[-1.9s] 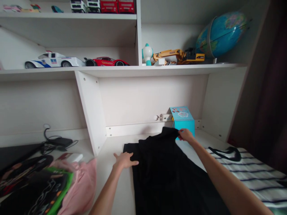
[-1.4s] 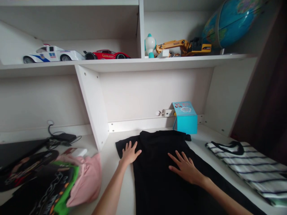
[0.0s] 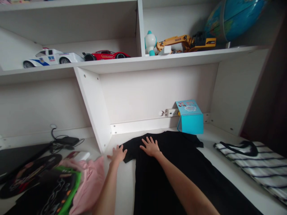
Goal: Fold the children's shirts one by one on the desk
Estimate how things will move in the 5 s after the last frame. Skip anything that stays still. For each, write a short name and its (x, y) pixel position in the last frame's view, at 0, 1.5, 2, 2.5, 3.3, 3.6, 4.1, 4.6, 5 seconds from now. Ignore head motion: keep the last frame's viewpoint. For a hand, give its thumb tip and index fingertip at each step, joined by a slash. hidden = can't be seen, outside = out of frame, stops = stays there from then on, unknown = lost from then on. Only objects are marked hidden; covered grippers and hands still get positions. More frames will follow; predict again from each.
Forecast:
black T-shirt with colorful prints: (170, 170) (190, 181) (190, 182) (177, 182) (173, 175) (174, 175) (174, 176) (176, 178) (175, 180)
left hand: (126, 148)/(123, 145) (156, 132)/(152, 126) (161, 135)/(157, 128) (158, 155)/(153, 146) (158, 156)/(155, 147) unknown

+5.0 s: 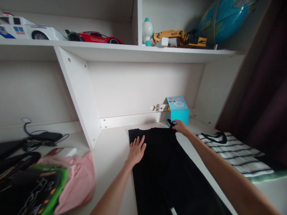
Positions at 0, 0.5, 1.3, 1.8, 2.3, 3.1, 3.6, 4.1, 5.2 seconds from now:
black T-shirt with colorful prints: (164, 168) (156, 177) (158, 186) (155, 183) (157, 184) (157, 178) (158, 172) (156, 168) (154, 165)
left hand: (146, 144)/(144, 137) (136, 139)/(134, 133) (143, 134)/(140, 131) (143, 132)/(139, 126) unknown
right hand: (171, 125)/(172, 123) (132, 143)/(131, 139) (216, 213)/(218, 214) unknown

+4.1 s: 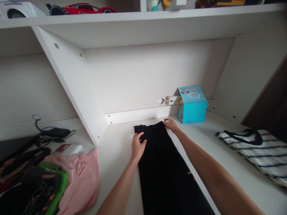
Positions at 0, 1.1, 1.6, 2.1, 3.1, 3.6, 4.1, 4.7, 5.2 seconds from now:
black T-shirt with colorful prints: (165, 168) (164, 165) (166, 180) (166, 180) (166, 175) (166, 172) (166, 168) stops
left hand: (144, 140)/(143, 133) (149, 142)/(146, 134) (149, 142)/(144, 134) (156, 149)/(151, 141) unknown
right hand: (162, 121)/(163, 120) (154, 130)/(155, 125) (183, 200)/(174, 168) outside unknown

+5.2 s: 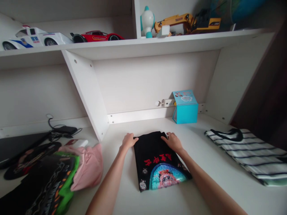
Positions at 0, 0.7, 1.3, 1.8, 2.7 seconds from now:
black T-shirt with colorful prints: (158, 161) (164, 129) (166, 164) (166, 172) (173, 177)
left hand: (137, 138)/(135, 136) (141, 127)/(142, 121) (159, 163)/(160, 152) (164, 158)/(166, 148) (168, 206)/(164, 181)
right hand: (163, 137)/(166, 135) (182, 125)/(184, 126) (193, 166)/(182, 156) (176, 195)/(169, 176) (192, 214)/(181, 179)

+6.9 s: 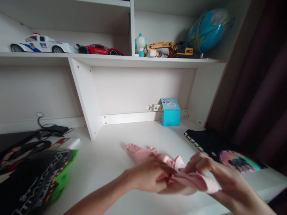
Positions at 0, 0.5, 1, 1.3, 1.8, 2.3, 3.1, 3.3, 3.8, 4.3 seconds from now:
pink T-shirt with black lettering: (168, 167) (185, 195) (174, 171) (169, 109) (157, 165) (154, 167) (150, 167) stops
left hand: (167, 181)/(181, 184) (191, 193)/(198, 195) (154, 136)/(153, 138) (136, 110)/(139, 111) (142, 188)/(142, 191) (148, 138)/(153, 139) (143, 150)/(148, 147) unknown

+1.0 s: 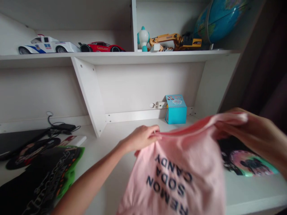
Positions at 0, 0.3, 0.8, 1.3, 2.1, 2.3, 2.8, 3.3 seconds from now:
pink T-shirt with black lettering: (179, 173) (174, 107) (161, 164) (159, 166) (154, 165) stops
left hand: (158, 136)/(157, 137) (139, 109)/(142, 109) (146, 187)/(146, 190) (152, 137)/(157, 138) (147, 148)/(152, 146) unknown

